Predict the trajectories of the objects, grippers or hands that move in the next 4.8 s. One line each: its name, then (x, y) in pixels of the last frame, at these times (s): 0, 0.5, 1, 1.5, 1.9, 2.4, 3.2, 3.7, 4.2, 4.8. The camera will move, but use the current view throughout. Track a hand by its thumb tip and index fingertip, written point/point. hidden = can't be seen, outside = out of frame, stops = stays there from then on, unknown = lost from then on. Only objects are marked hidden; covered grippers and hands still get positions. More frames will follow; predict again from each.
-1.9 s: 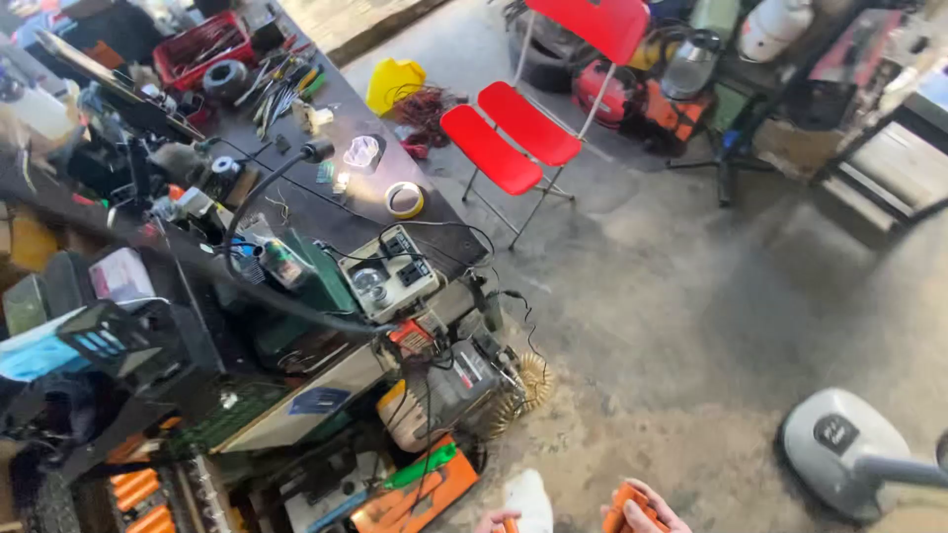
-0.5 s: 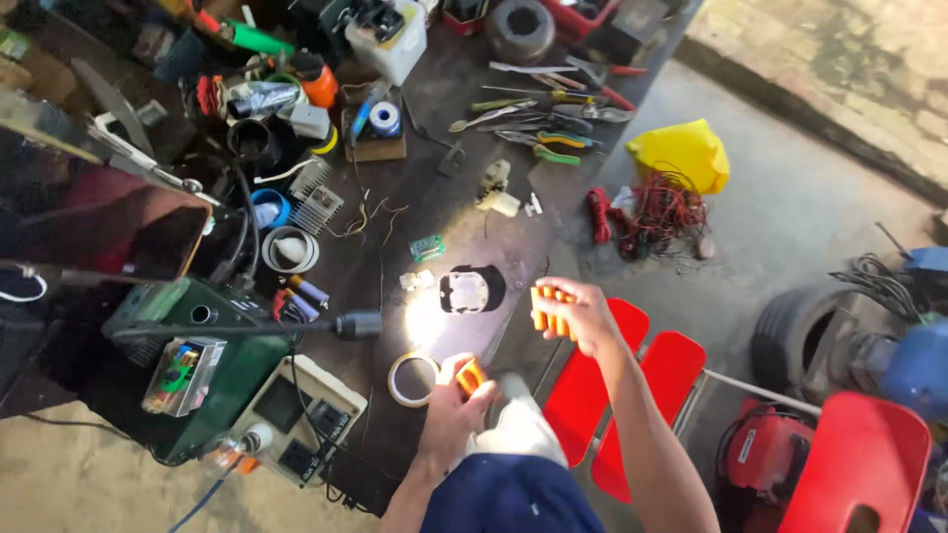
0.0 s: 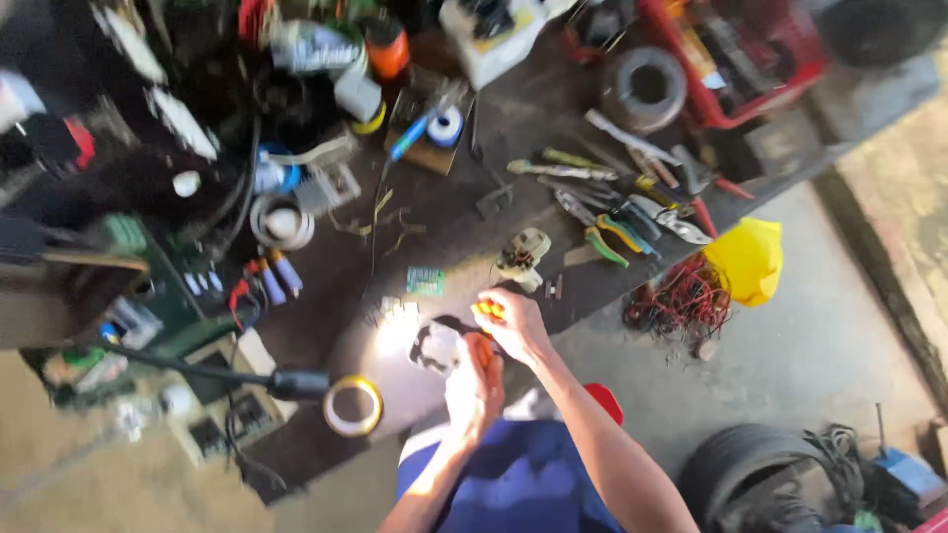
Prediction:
small bunch of orange battery cells: (483, 352) (462, 324) (467, 344) stops
single orange battery cell: hidden hidden (520, 306) (525, 301) (521, 307) (526, 301) (539, 378) (539, 394) (580, 401) (647, 373)
left hand: (495, 362)/(482, 340) (476, 335)/(448, 315) (480, 362)/(442, 332) (491, 356)/(453, 335) (490, 362)/(455, 346) (489, 373)/(454, 357) (537, 386)/(541, 368) (529, 397)/(549, 403) (586, 415)/(580, 407) (654, 378)/(659, 364)
right hand: (474, 320)/(477, 298) (481, 319)/(485, 298) (498, 317)/(501, 295) (507, 324)/(517, 277) (533, 339)/(529, 293) (531, 319)/(524, 282) (547, 384)/(547, 354) (540, 396)/(534, 379) (577, 398)/(575, 392) (663, 346)/(641, 356)

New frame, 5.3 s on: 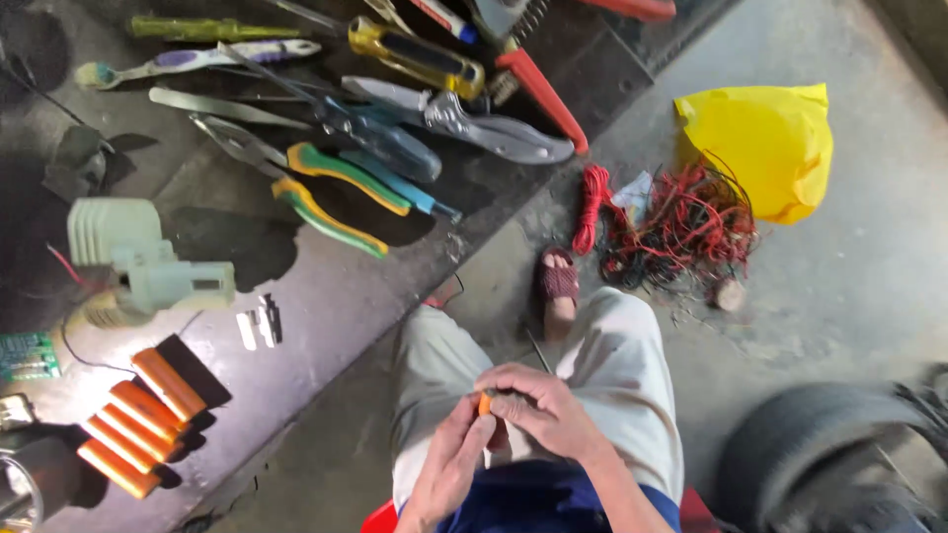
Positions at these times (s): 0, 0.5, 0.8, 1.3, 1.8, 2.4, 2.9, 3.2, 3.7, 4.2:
single orange battery cell: (486, 407) (457, 493) (462, 529) outside (326, 522) outside (359, 471) (331, 514) outside (308, 494)
clear plastic box with red latches: hidden (272, 398) (272, 398) (286, 424) (329, 425) (331, 469) (323, 475) stops
crumpled clear plastic bag: hidden hidden hidden hidden (283, 512) (283, 512) (309, 469) (298, 503) outside (288, 485)
wide amber tape roll: hidden hidden hidden hidden hidden hidden (357, 469) (434, 444) (450, 436) (406, 413)
left hand: (486, 415)/(497, 432) (465, 507)/(461, 484) outside/(472, 527) outside (326, 517)/(309, 508) outside (361, 481)/(342, 468) (326, 511)/(314, 510) outside (342, 491)/(299, 473)
right hand: (491, 401)/(478, 390) (521, 467)/(511, 450) outside (350, 462)/(340, 436) (376, 458)/(373, 462) (388, 492)/(390, 469) (383, 489)/(381, 485) (475, 465)/(460, 467) (492, 455)/(482, 465) (414, 453)/(421, 438)

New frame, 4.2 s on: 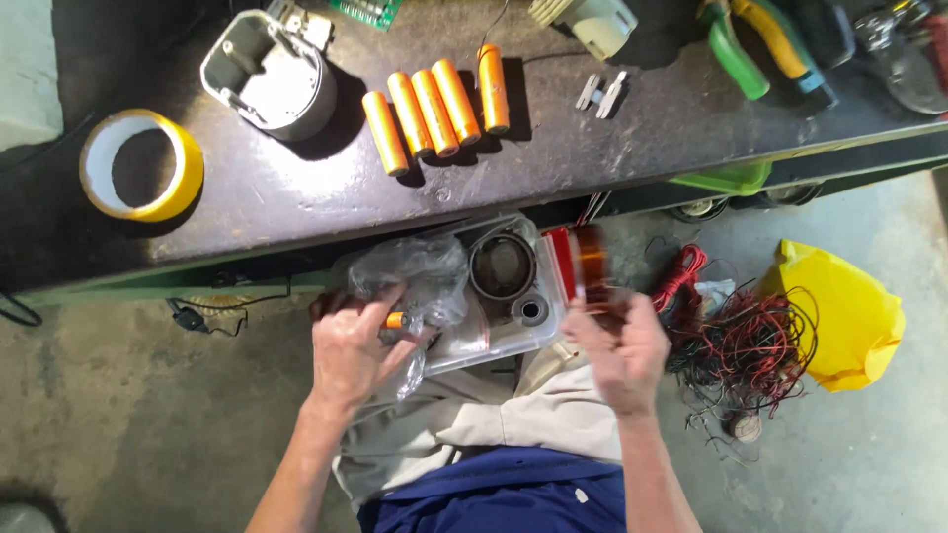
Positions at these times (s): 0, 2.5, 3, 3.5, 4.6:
single orange battery cell: (391, 320) (423, 339) (396, 354) (407, 464) (407, 436)
crumpled clear plastic bag: (410, 286) hidden hidden (805, 167) (805, 167)
wide amber tape roll: (592, 271) (503, 292) stops
narrow dark tape roll: hidden (405, 316) (403, 318) (477, 457) (426, 330)
left hand: (423, 337)/(404, 292) (445, 347)/(424, 336) (425, 347)/(416, 352) (433, 476)/(448, 469) (402, 456)/(424, 396)

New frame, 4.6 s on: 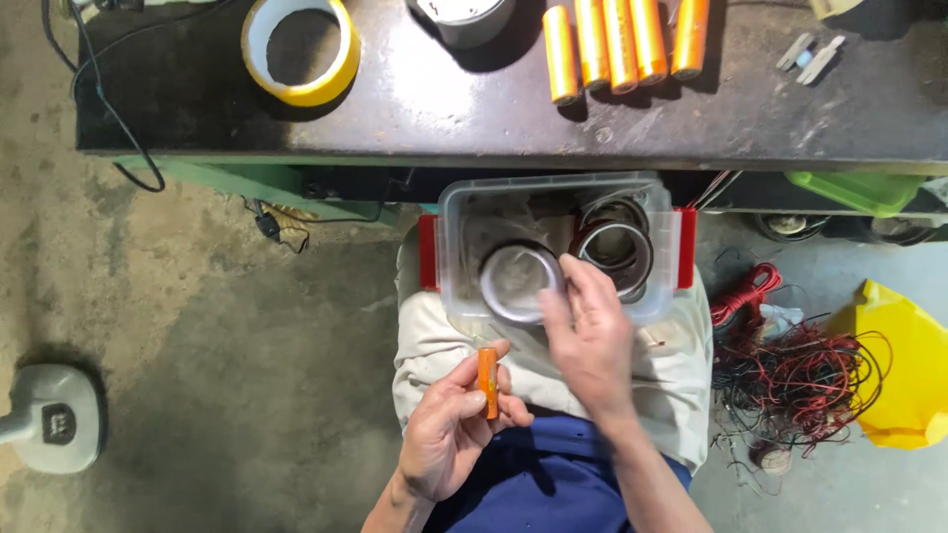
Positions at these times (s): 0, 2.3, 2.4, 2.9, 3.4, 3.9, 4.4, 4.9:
single orange battery cell: (487, 382) (553, 415) (567, 396) (541, 387) (554, 409) (569, 413) (571, 413) (576, 419)
wide amber tape roll: (613, 258) (621, 397) (640, 387) (602, 388) (593, 387) (583, 372) stops
narrow dark tape roll: (521, 283) (505, 265) stops
left hand: (484, 399)/(507, 348) (558, 429)/(558, 385) (565, 419)/(579, 364) (557, 409)/(556, 384) (581, 426)/(587, 393) (582, 415)/(594, 396) (577, 415)/(588, 399) (581, 423)/(591, 397)
right hand: (556, 298)/(568, 264) (562, 458)/(593, 401) (582, 443)/(616, 386) (586, 431)/(593, 372) (587, 428)/(615, 400) (594, 419)/(607, 394) (598, 413)/(605, 405) (599, 418)/(618, 403)

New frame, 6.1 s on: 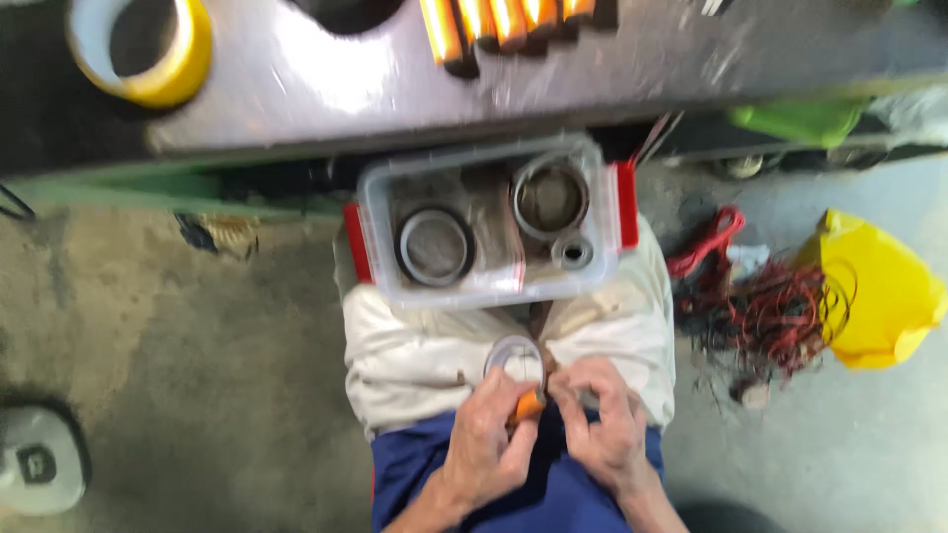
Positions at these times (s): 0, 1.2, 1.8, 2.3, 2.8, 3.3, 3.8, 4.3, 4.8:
single orange battery cell: (526, 406) (524, 405) (527, 412) (524, 413) (529, 411) (530, 413) (497, 395) (497, 392) (503, 381)
wide amber tape roll: (520, 366) (517, 369) (509, 369) (513, 374) (523, 377) (527, 381) (530, 373) (529, 368) (525, 421)
left hand: (530, 409)/(541, 395) (525, 413)/(538, 385) (525, 421)/(534, 388) (525, 423)/(534, 394) (532, 421)/(542, 398) (530, 424)/(536, 411) (522, 403)/(522, 399) (526, 400)/(521, 405) (505, 393)/(511, 365)
right hand: (559, 389)/(572, 387) (555, 386)/(559, 400) (548, 389)/(559, 380) (555, 390)/(573, 407) (569, 410)/(581, 416) (568, 409)/(578, 423) (524, 417)/(529, 390) (536, 401)/(526, 392) (521, 400)/(519, 402)

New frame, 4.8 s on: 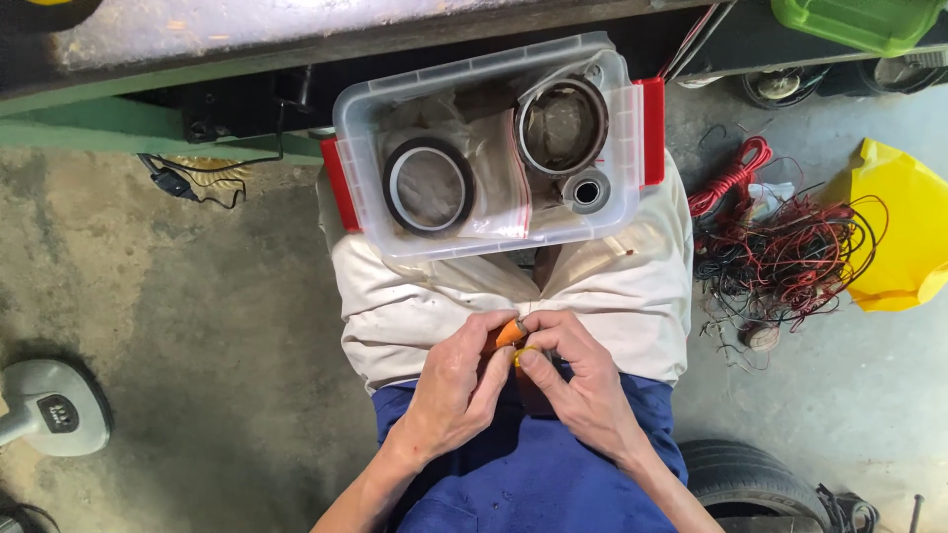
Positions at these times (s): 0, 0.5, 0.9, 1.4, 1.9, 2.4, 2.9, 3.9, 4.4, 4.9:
single orange battery cell: (505, 336) (506, 337) (506, 340) (510, 343) (512, 342) (502, 343) (481, 344) (486, 359) (484, 372) (504, 350)
wide amber tape roll: (529, 378) (524, 385) (525, 386) (524, 389) (528, 390) (527, 390) (524, 388) (528, 392) (528, 395) (536, 395)
left hand: (507, 349)/(514, 318) (500, 355)/(512, 315) (494, 361)/(509, 318) (498, 366)/(508, 321) (502, 362)/(510, 322) (496, 354)/(502, 330) (480, 340)/(474, 343) (484, 342)/(474, 330) (499, 377)/(499, 351) (493, 367)/(499, 343)
right hand: (525, 356)/(522, 357) (516, 358)/(514, 361) (515, 356)/(516, 360) (513, 359)/(518, 368) (513, 358)/(521, 367) (510, 356)/(511, 360) (511, 369)/(527, 357) (506, 357)/(498, 355) (512, 361)/(502, 354) (517, 359)/(503, 349)

